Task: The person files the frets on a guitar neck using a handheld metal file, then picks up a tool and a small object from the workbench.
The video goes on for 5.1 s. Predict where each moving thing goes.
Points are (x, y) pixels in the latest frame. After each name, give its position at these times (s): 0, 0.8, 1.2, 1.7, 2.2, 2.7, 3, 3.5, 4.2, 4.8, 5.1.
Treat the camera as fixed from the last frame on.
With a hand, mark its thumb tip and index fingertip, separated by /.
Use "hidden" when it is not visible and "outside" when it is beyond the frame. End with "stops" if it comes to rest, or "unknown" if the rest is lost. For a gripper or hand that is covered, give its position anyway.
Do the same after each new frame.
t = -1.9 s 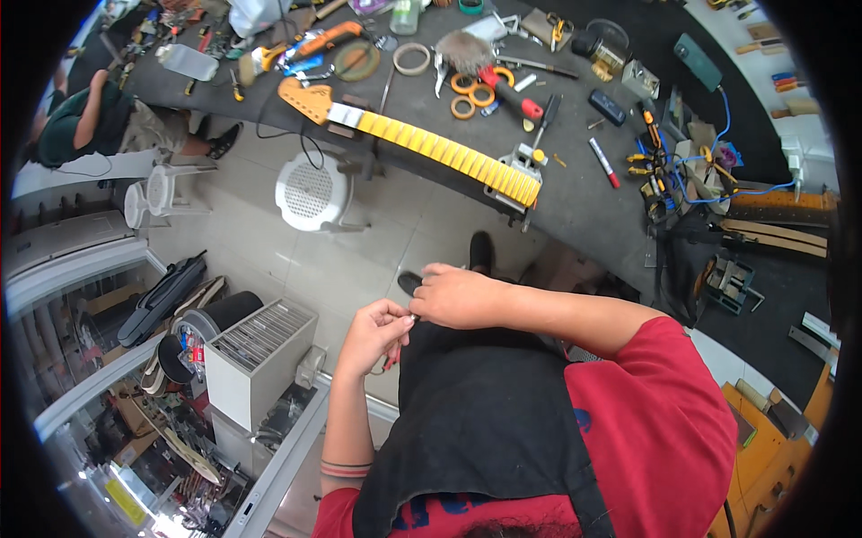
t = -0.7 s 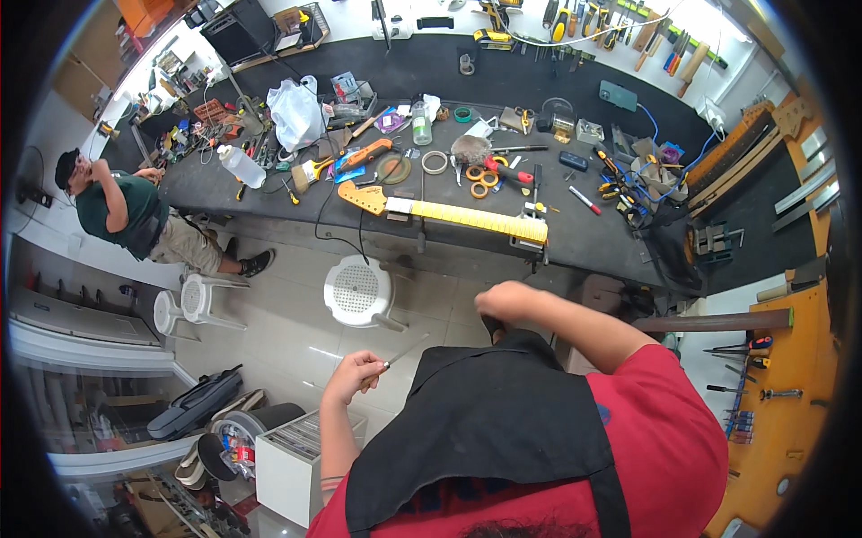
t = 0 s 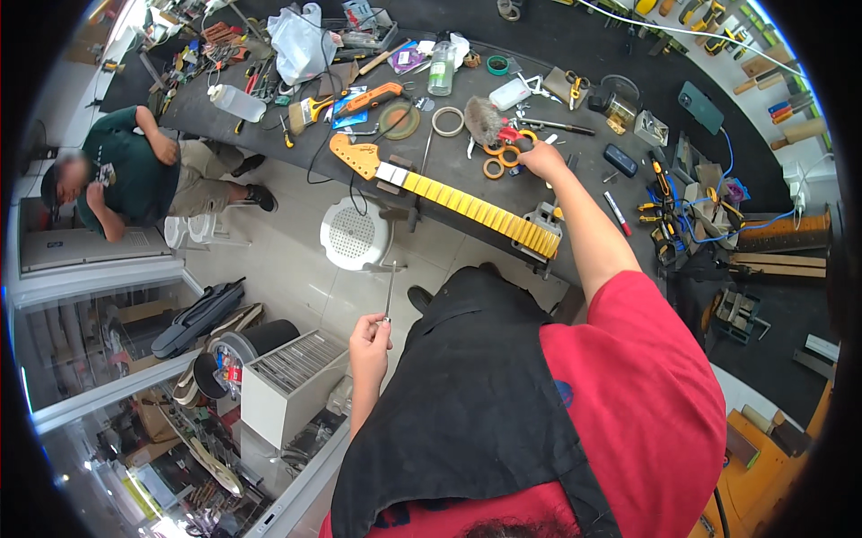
small metal file with wooden handle: (389, 301) (397, 269) (377, 288) (349, 290) (398, 284) (423, 279) (428, 290) (396, 290) (337, 290) (369, 258) (399, 246)
red-handled dusting brush: (506, 134) (494, 258) (445, 268) (429, 215) (516, 158) (503, 150) (514, 147) stops
long file with dark handle: (426, 157) (426, 157) (426, 157) (426, 157) (426, 157) (426, 157) (426, 157) (426, 157) (412, 177) (443, 307) (592, 400)
left hand: (382, 324)/(381, 320) (394, 282)/(393, 278) (371, 301)/(374, 295) (349, 302)/(356, 287) (395, 298)/(398, 290) (417, 298)/(413, 288) (421, 292)/(422, 285) (388, 300)/(383, 296) (331, 304)/(334, 304) (356, 273)/(361, 277) (384, 261)/(388, 265)
right hand: (520, 161)/(529, 150) (534, 292)/(518, 262) (487, 293)/(467, 259) (465, 254)/(457, 212) (528, 189)/(535, 167) (509, 176)/(505, 153) (443, 298)/(435, 286) (474, 274)/(478, 271) (409, 219)/(413, 229) (477, 327)/(468, 328) (532, 405)/(534, 395)

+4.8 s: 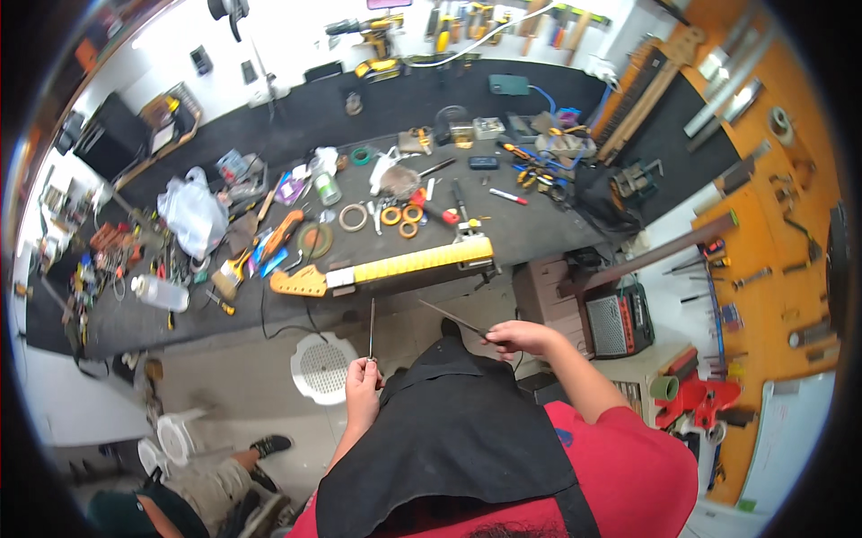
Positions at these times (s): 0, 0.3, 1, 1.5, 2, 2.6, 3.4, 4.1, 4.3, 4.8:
small metal file with wooden handle: (372, 342) (390, 315) (410, 264) (415, 270) (424, 259) stops
long file with dark handle: (461, 321) (605, 259) (553, 95) (528, 29) (522, 31) (524, 29) (527, 27) (529, 21) stops
left hand: (370, 360)/(375, 363) (386, 333)/(391, 336) (413, 281)/(416, 283) (425, 286)/(427, 289) (433, 276)/(432, 279) stops
right hand: (489, 332)/(483, 342) (576, 327)/(571, 323) (522, 129)/(524, 138) (510, 66)/(515, 75) (505, 74)/(508, 74) (502, 71)/(503, 73) (503, 65)/(504, 67) (508, 58)/(507, 62) (511, 57)/(508, 63) (516, 50)/(509, 56)

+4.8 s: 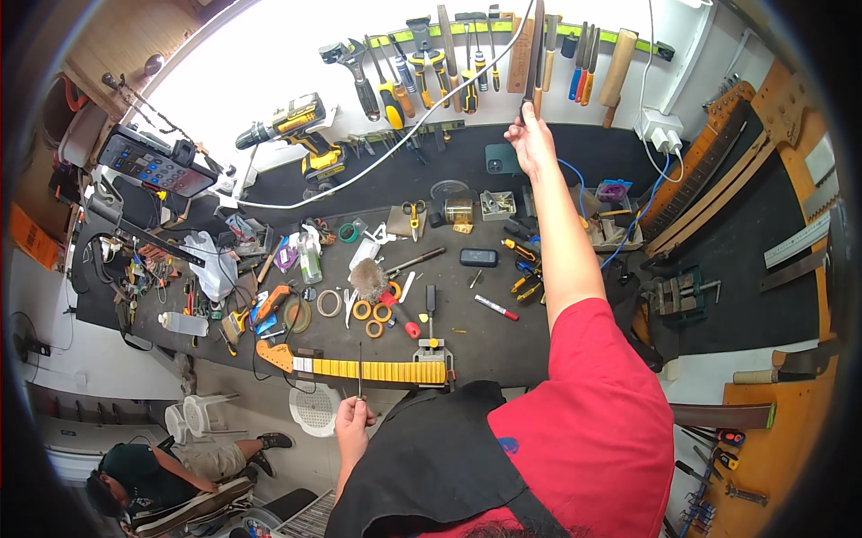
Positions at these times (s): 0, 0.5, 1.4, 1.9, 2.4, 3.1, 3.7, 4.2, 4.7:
small metal file with wooden handle: (361, 381) (362, 388) (367, 395) (390, 380) (403, 335) (357, 373) (346, 383) (367, 411) (389, 427)
long file with dark handle: (535, 55) (534, 55) (533, 72) (533, 72) hidden hidden hidden hidden hidden
wooden wire brush: (265, 266) (265, 266) (265, 266) (265, 266) (265, 266) (277, 261) (279, 351) (336, 436) (348, 454)
left hand: (359, 400)/(364, 400) (362, 408)/(366, 408) (369, 409)/(371, 405) (396, 380)/(396, 375) (331, 340)/(332, 338) (277, 262)/(276, 257) (297, 367)/(302, 359) (349, 445)/(345, 425) (355, 460)/(352, 441)
right hand: (527, 103)/(520, 111) (527, 100)/(522, 108) (529, 139)/(537, 132) (387, 376)/(384, 376) (403, 349)/(405, 356) (356, 388)/(359, 384) (351, 401)/(357, 392) (374, 430)/(368, 411) (396, 443)/(387, 423)

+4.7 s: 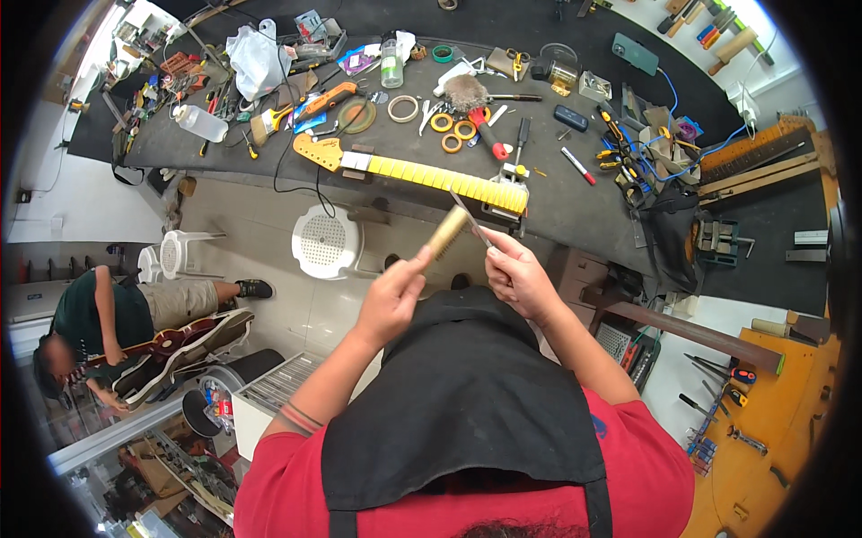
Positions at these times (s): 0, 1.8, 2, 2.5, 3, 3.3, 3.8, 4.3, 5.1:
small metal file with wooden handle: (478, 231) (485, 226) (496, 215) (494, 203) (478, 212) (492, 215) (487, 219) (457, 238) (470, 246)
wooden wire brush: (438, 242) (449, 207) (443, 237) (412, 229) (413, 228) (433, 246) (405, 228) (380, 209) (415, 215)
left hand: (416, 272)/(422, 242) (441, 245)/(445, 211) (443, 269)/(450, 235) (428, 256)/(426, 222) (417, 262)/(416, 231) (424, 274)/(430, 244) (415, 263)/(414, 231) (395, 252)/(388, 219) (416, 257)/(411, 224)
right hand: (486, 250)/(471, 230) (505, 237)/(482, 211) (514, 228)/(491, 205) (511, 224)/(495, 210) (488, 237)/(484, 219) (498, 239)/(491, 221) (500, 244)/(489, 228) (481, 258)/(468, 244) (490, 259)/(477, 246)

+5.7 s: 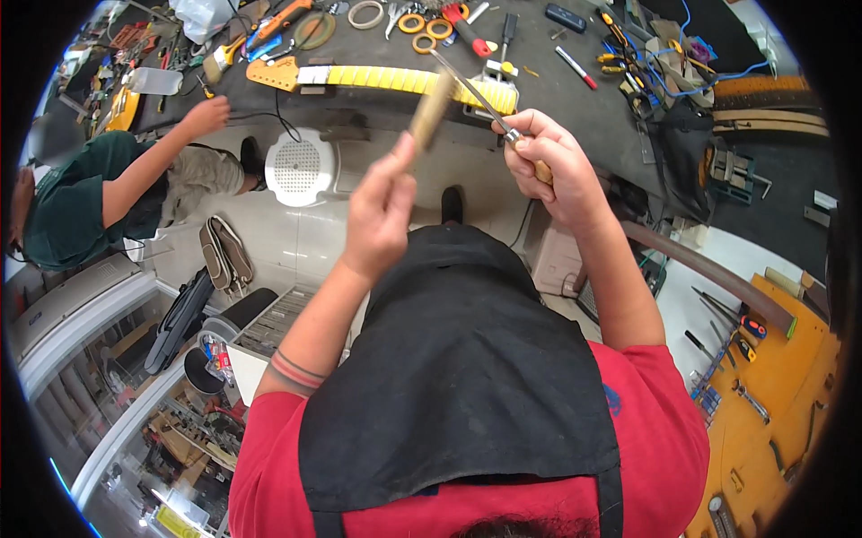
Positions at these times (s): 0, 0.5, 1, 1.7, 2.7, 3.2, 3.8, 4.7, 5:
small metal file with wooden handle: (496, 118) (469, 146) (416, 158) (346, 255) (426, 215) (492, 113) (508, 147) (433, 59) (429, 106)
wooden wire brush: (423, 126) (410, 96) (404, 162) (332, 217) (376, 137) (342, 138) (343, 35) stops
left hand: (408, 178)/(409, 138) (407, 169)/(408, 129) (365, 226)/(368, 189) (289, 279)/(286, 248) (353, 222)/(356, 182) (333, 173)/(327, 143) (412, 49)/(420, 29) (424, 68)/(425, 68) (427, 118)/(423, 110)
right hand: (520, 144)/(497, 129) (498, 174)/(477, 156) (440, 185)/(423, 175) (349, 284)/(354, 269) (483, 211)/(436, 215) (495, 139)/(488, 135) (504, 133)/(498, 129) (515, 102)/(510, 90) (495, 123)/(484, 107)

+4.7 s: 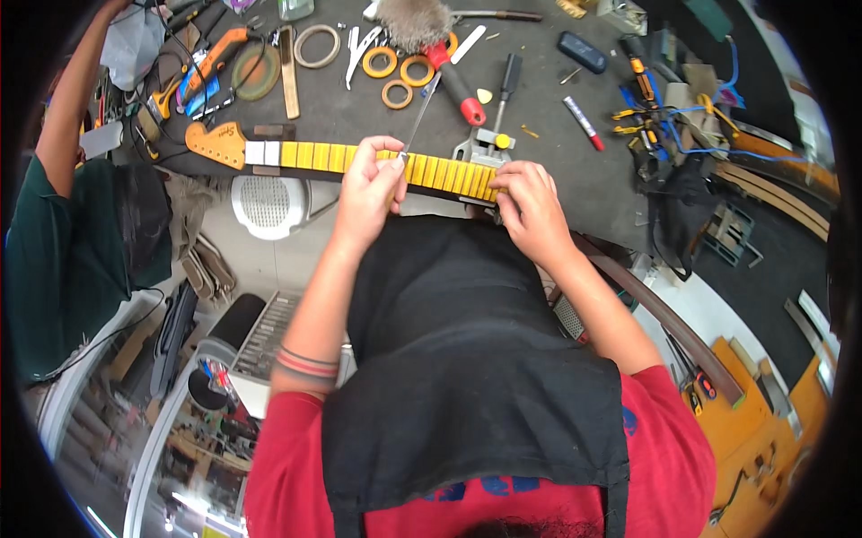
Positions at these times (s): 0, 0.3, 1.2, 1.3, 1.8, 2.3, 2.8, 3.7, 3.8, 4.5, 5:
small metal file with wooden handle: (411, 139) (408, 195) (446, 176) (446, 175) (445, 189) (440, 226) (434, 236) (435, 232) (448, 187) (435, 237) (441, 210)
left hand: (400, 159)/(401, 149) (406, 217)/(400, 196) (439, 212)/(438, 189) (438, 219)/(437, 195) (434, 235)/(434, 211) (433, 257)/(432, 239) (428, 263)/(429, 244) (432, 257)/(432, 236) (440, 230)/(441, 206) (432, 262)/(432, 241) (438, 241)/(439, 218)
right hand: (509, 195)/(505, 182) (482, 205)/(471, 191) (470, 200)/(450, 185) stops

